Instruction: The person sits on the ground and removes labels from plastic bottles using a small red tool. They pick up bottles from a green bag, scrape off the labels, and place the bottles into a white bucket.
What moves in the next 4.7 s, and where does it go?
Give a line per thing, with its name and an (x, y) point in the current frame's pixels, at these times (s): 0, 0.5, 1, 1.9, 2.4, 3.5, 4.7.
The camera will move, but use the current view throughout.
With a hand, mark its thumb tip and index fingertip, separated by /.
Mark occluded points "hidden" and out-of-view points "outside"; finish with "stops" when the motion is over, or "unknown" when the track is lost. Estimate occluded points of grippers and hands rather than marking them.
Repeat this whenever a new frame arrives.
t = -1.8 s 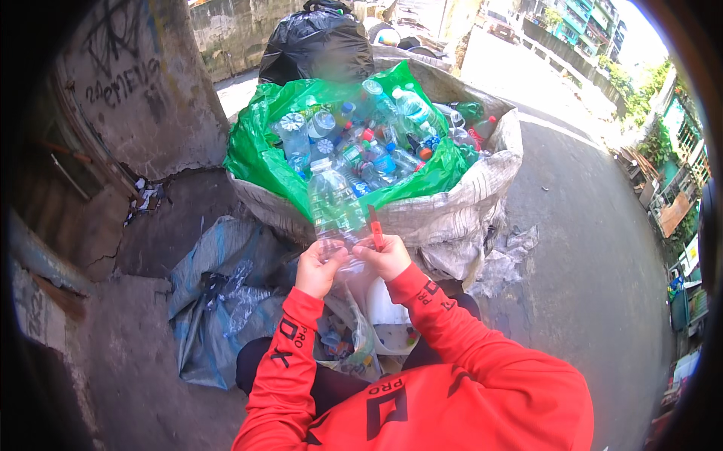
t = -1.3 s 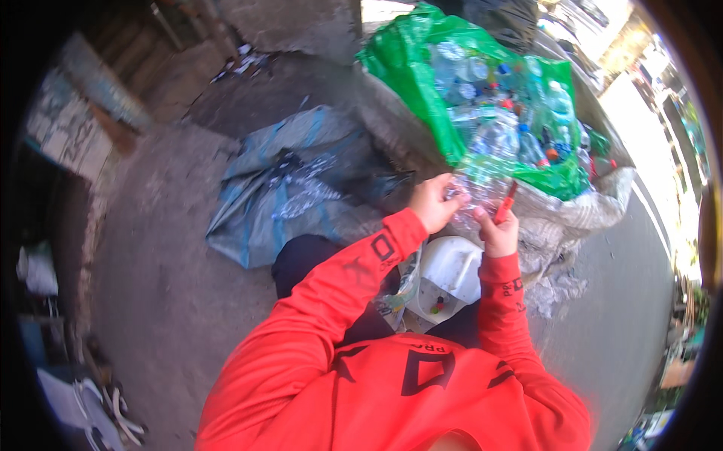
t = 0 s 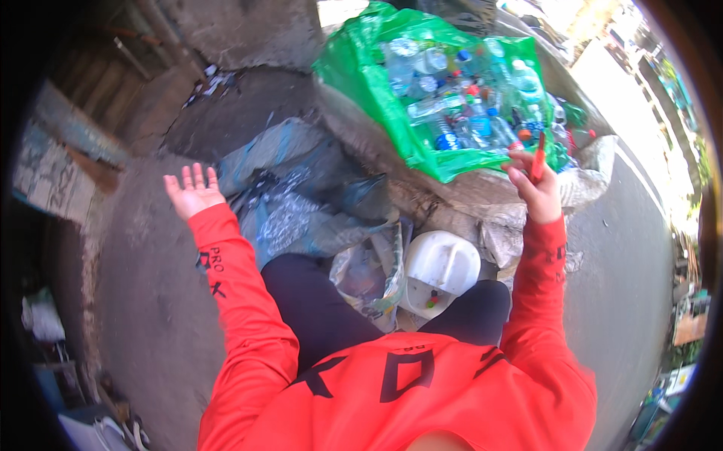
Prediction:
small red knife: (539, 159) (419, 47) hidden hidden (468, 196) (500, 148) (497, 178)
large Nature's Spring water bottle: (401, 68) (401, 68) (405, 76) (529, 117) (384, 147) (432, 193) (429, 209)
white bottle cap: hidden hidden hidden (525, 39) (369, 34) hidden (469, 150)
blue bottle label: hidden hidden hidden (527, 109) (389, 130) (427, 191) (426, 206)
left hand: (170, 177)/(178, 178) (228, 141)/(229, 138) (229, 142)/(234, 130) (364, 137)/(355, 112) (382, 180)/(408, 141) (417, 229)/(413, 168) (422, 220)/(435, 171)
right hand: (511, 171)/(510, 154) (410, 66)/(423, 48) (408, 79)/(425, 53) (548, 184)/(513, 169) (457, 199)/(435, 193) (485, 156)/(494, 164) (470, 161)/(480, 146)

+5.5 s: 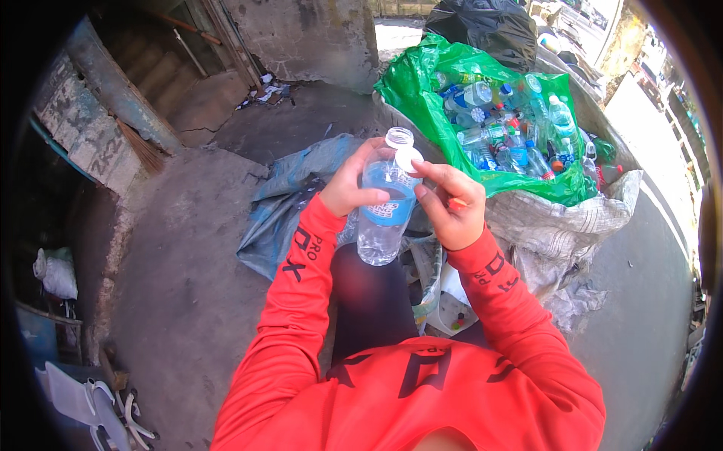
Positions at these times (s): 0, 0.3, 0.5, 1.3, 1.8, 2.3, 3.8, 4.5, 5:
small red knife: (455, 204) (438, 210) (431, 195) (401, 158) (419, 155) (442, 155) hidden (561, 430) (635, 355)
large Nature's Spring water bottle: (385, 203) (379, 206) (382, 206) (378, 203) (387, 204) (390, 202) (581, 326) (555, 415) (626, 338)
white bottle cap: (408, 159) (393, 162) (399, 163) (379, 169) (400, 173) (409, 171) hidden hidden hidden
blue bottle label: (385, 206) (378, 210) (381, 210) (376, 211) (386, 211) (389, 208) (583, 323) (555, 413) (625, 334)
left hand: (383, 191)/(391, 141) (396, 160)/(402, 145) (402, 166)/(405, 144) (381, 172)/(395, 144) (402, 177)/(412, 147) (412, 175)/(417, 142) (589, 289)/(585, 225) (418, 214)/(410, 195) (423, 221)/(414, 198)
right hand: (423, 188)/(415, 162) (407, 203)/(399, 172) (440, 193)/(413, 173) (417, 167)/(417, 162) (439, 162)/(446, 161) (421, 182)/(427, 170) (572, 370)/(561, 350) (558, 419)/(556, 438) (627, 347)/(632, 364)

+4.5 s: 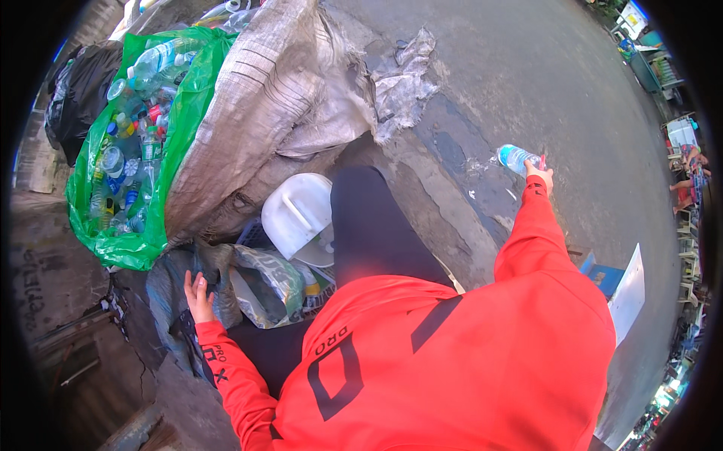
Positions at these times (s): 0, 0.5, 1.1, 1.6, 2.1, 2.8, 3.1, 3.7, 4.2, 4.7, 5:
small red knife: (542, 161) (507, 37) (509, 18) (370, 49) (300, 92) (169, 228) (161, 222) (168, 217) (171, 223) (160, 207) (163, 255)
large Nature's Spring water bottle: (519, 160) (474, 39) (496, 16) (352, 39) (379, 46) (137, 255) (151, 244) (182, 263) (198, 272) (184, 260) (176, 266)
blue bottle label: (516, 159) (467, 38) (493, 14) (348, 33) (378, 34) (122, 247) (138, 236) (166, 254) (184, 263) (169, 251) (161, 258)
left hand: (198, 279)/(186, 271) (205, 277)/(189, 269) (223, 280)/(197, 272) (232, 283)/(209, 273) (240, 273)/(218, 259) (164, 272)/(155, 260) (173, 261)/(171, 250) (170, 263)/(175, 254) (169, 262)/(174, 254) (158, 270)/(167, 258) (154, 275)/(158, 270)
right hand: (525, 161)/(548, 169) (487, 44)/(517, 45) (496, 30)/(527, 23) (342, 50)/(381, 54) (381, 51)/(382, 62) (169, 258)/(171, 243) (172, 255)/(172, 250) (174, 248)/(182, 245) (176, 249)/(181, 245) (161, 231)/(166, 225) (176, 252)/(159, 244)

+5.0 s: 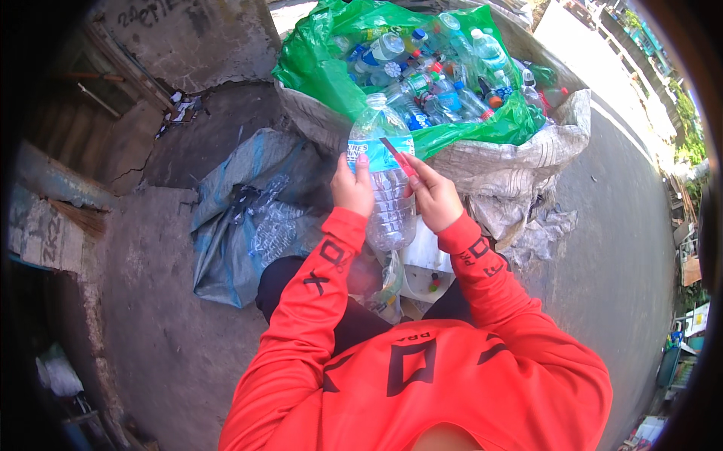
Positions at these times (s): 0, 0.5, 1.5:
small red knife: (400, 159) (394, 174) (481, 130)
large Nature's Spring water bottle: (383, 175) (373, 169) (397, 208)
left hand: (362, 154)/(357, 153) (358, 157)/(349, 155) (385, 182)/(390, 154)
right hand: (416, 174)/(408, 151) (416, 196)/(400, 173) (460, 136)/(463, 137)

